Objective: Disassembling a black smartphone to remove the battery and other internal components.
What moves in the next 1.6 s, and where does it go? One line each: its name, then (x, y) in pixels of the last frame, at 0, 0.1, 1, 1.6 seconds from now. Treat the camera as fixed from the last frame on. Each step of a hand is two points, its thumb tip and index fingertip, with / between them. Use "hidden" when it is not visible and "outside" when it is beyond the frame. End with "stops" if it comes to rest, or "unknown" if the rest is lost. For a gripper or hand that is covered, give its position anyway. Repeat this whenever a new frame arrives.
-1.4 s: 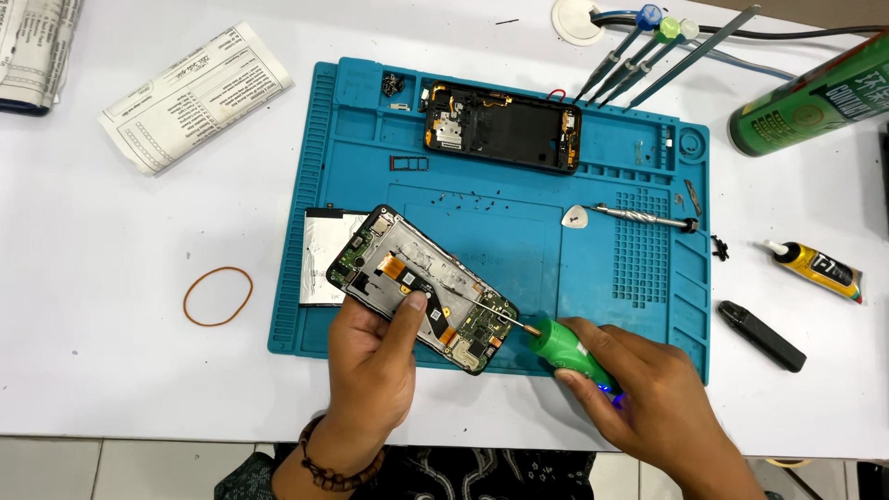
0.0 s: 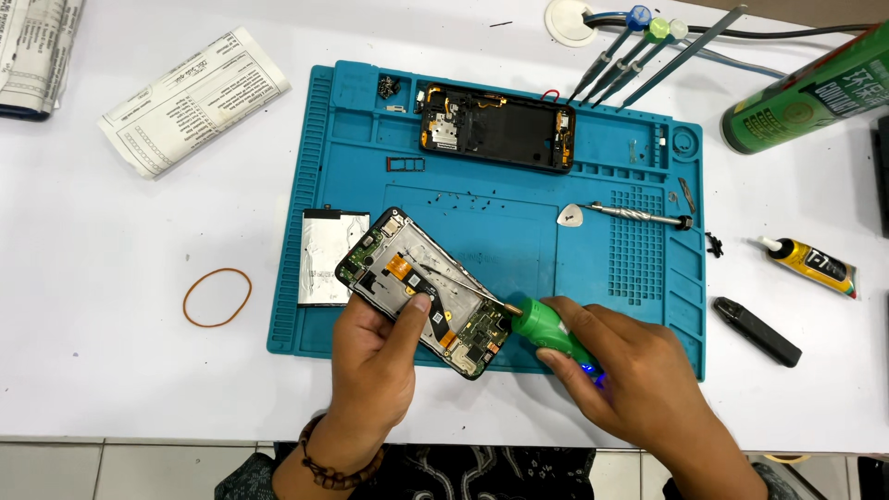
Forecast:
opened smartphone with exposed circuit boards: (424, 293) (424, 293) (435, 300) (536, 376)
green rotary tool with long metal rod: (543, 326) (542, 325) (642, 314) (636, 293)
left hand: (424, 299)/(417, 260) (423, 300)/(413, 261) (428, 298)/(407, 250) (542, 402)/(551, 263)
right hand: (543, 355)/(545, 304) (540, 352)/(543, 306) (651, 329)/(621, 290) (594, 329)/(610, 280)

